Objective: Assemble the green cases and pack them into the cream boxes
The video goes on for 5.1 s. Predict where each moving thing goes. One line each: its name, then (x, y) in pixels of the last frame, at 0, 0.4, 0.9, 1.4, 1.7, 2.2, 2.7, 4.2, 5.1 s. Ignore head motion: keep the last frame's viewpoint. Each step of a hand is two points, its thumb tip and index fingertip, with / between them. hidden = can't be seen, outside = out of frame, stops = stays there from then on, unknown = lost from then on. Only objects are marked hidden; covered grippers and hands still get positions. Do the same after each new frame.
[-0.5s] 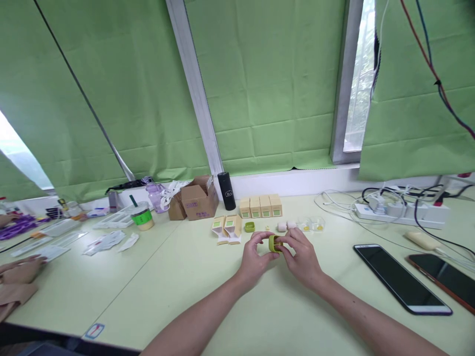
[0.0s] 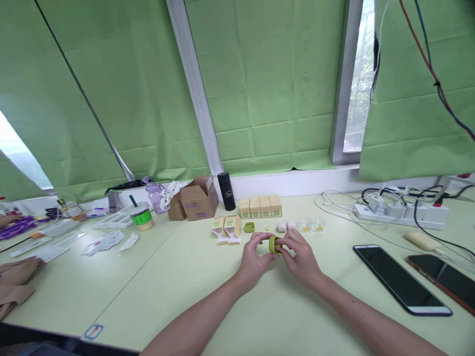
left hand: (278, 256)/(274, 237) (274, 250)/(269, 232) (267, 240)/(267, 238) (269, 242)/(269, 246) (269, 241)/(269, 246) (268, 241)/(268, 246) (267, 241)/(267, 246) (273, 250)/(271, 235) (272, 248)/(270, 235)
right hand: (280, 245)/(275, 247) (284, 248)/(277, 232) (283, 247)/(276, 231) (282, 250)/(276, 237) (282, 249)/(276, 237) (281, 249)/(275, 237) (281, 249)/(275, 237) (283, 250)/(273, 242) (283, 249)/(272, 243)

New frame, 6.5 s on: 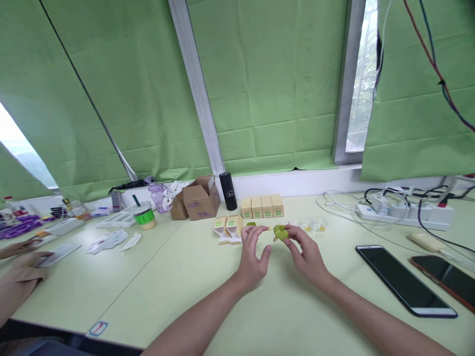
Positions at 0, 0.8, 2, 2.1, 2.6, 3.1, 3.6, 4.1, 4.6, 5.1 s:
green case lid with gold loop: (281, 232) (277, 242) (265, 235) (266, 235) (268, 236) (268, 236) (267, 237) (271, 239) stops
small pale pink insert: (293, 226) (293, 226) (290, 213) (290, 215) (288, 232) (286, 236) (286, 236) (282, 238) stops
left hand: (269, 245)/(268, 230) (269, 247)/(280, 240) (269, 242)/(264, 228) (270, 242)/(264, 228) (271, 244)/(265, 229) (272, 244)/(266, 230) (269, 246)/(267, 230) (272, 248)/(270, 232) (274, 249)/(272, 232) (276, 251)/(274, 233)
right hand: (287, 239)/(283, 235) (283, 239)/(283, 246) (289, 214)/(290, 212) (291, 214)/(288, 215) (287, 233)/(286, 228) (283, 240)/(284, 233) (285, 234)/(281, 231) (280, 240)/(280, 233) (280, 240)/(277, 236) (280, 239)/(276, 238)

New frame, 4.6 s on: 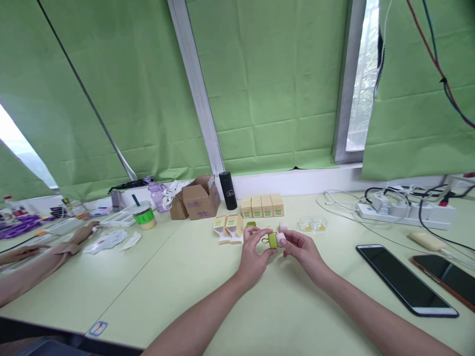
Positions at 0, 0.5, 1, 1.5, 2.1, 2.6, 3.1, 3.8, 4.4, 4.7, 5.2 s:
left hand: (274, 249)/(272, 232) (276, 251)/(274, 233) (277, 251)/(273, 234) (274, 246)/(273, 228) (275, 243)/(270, 226) (278, 241)/(276, 228) (277, 239)/(276, 231) (278, 239)/(274, 229) (281, 243)/(276, 229) stops

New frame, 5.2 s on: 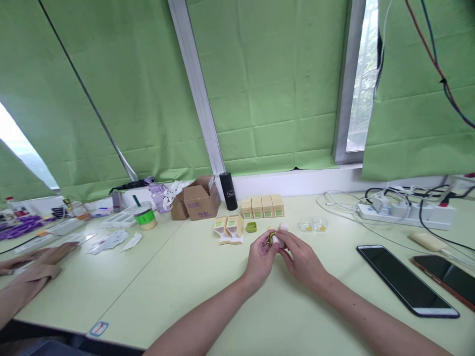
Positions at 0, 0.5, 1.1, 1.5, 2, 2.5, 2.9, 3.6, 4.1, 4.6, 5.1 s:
green case lid with gold loop: (271, 239) (270, 239) (277, 234) (277, 238) (276, 244) (272, 237) (268, 231) (260, 227) (259, 227) (258, 226) (261, 227)
small pale pink insert: (276, 240) (277, 239) (282, 232) (281, 233) (279, 238) (275, 237) (272, 236) (265, 230) (264, 230) (263, 230) (266, 231)
clear case body with yellow spot: (320, 225) (320, 225) (320, 225) (320, 225) (320, 225) (320, 225) (319, 225) (283, 236) (278, 248) (288, 230) (283, 238)
left hand: (280, 242)/(277, 230) (279, 243)/(273, 226) (266, 241)/(268, 226) (267, 246)/(277, 233) (265, 245)/(278, 237) (271, 244)/(271, 230) (271, 235)/(268, 231) (261, 227)/(263, 231) (260, 227)/(262, 229) (259, 226)/(261, 227) (262, 228)/(263, 229)
right hand: (283, 247)/(273, 236) (283, 246)/(278, 232) (283, 234)/(284, 228) (283, 235)/(282, 231) (281, 236)/(278, 237) (309, 222)/(307, 218) (325, 229)/(321, 222) (288, 240)/(287, 232) (283, 252)/(281, 241) (297, 226)/(292, 230) (286, 236)/(285, 226)

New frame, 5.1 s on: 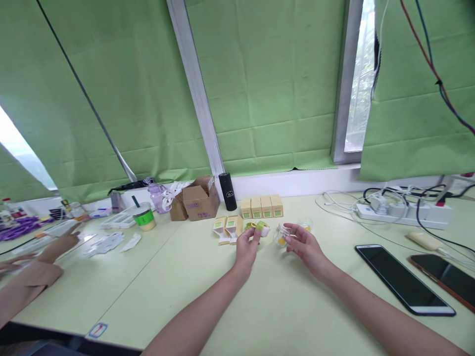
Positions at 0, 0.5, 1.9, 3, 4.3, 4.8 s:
green case lid with gold loop: (260, 227) (266, 231) (271, 238) (276, 238) (278, 240) (280, 243)
clear case body with yellow spot: (282, 237) (278, 242) (273, 248) (276, 245) (278, 248) (280, 249)
left hand: (261, 228)/(263, 229) (267, 233)/(267, 231) (275, 242)/(271, 233) (275, 243)/(272, 234) (243, 231)/(237, 225) (238, 231)/(237, 223)
right hand: (285, 236)/(284, 226) (282, 240)/(279, 230) (277, 251)/(274, 232) (279, 243)/(278, 235) (282, 249)/(283, 232) (287, 254)/(282, 233)

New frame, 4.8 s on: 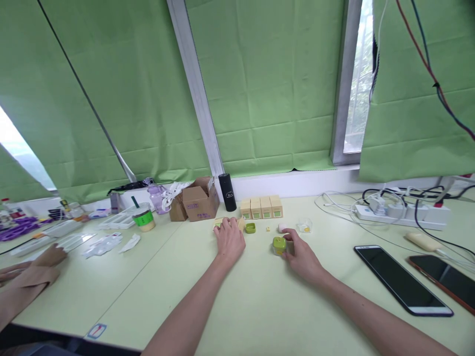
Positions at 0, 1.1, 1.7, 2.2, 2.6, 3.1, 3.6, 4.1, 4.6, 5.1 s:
open cream box with green label: (237, 224) (245, 212) (290, 225) (279, 239) (280, 235) (272, 225) (274, 233) stops
left hand: (237, 232)/(236, 224) (245, 227)/(245, 217) (273, 251)/(284, 249) (275, 243)/(275, 223) (277, 236)/(273, 222) (268, 229)/(256, 210) (268, 229)/(259, 220) (272, 239)/(267, 223) (274, 237)/(270, 227) (276, 237)/(271, 228)
right hand: (286, 255)/(282, 234) (285, 240)/(284, 231) (278, 237)/(282, 228) (290, 243)/(285, 228) (295, 238)/(295, 218) (292, 240)/(290, 222) (289, 242)/(283, 226) (288, 238)/(285, 224) stops

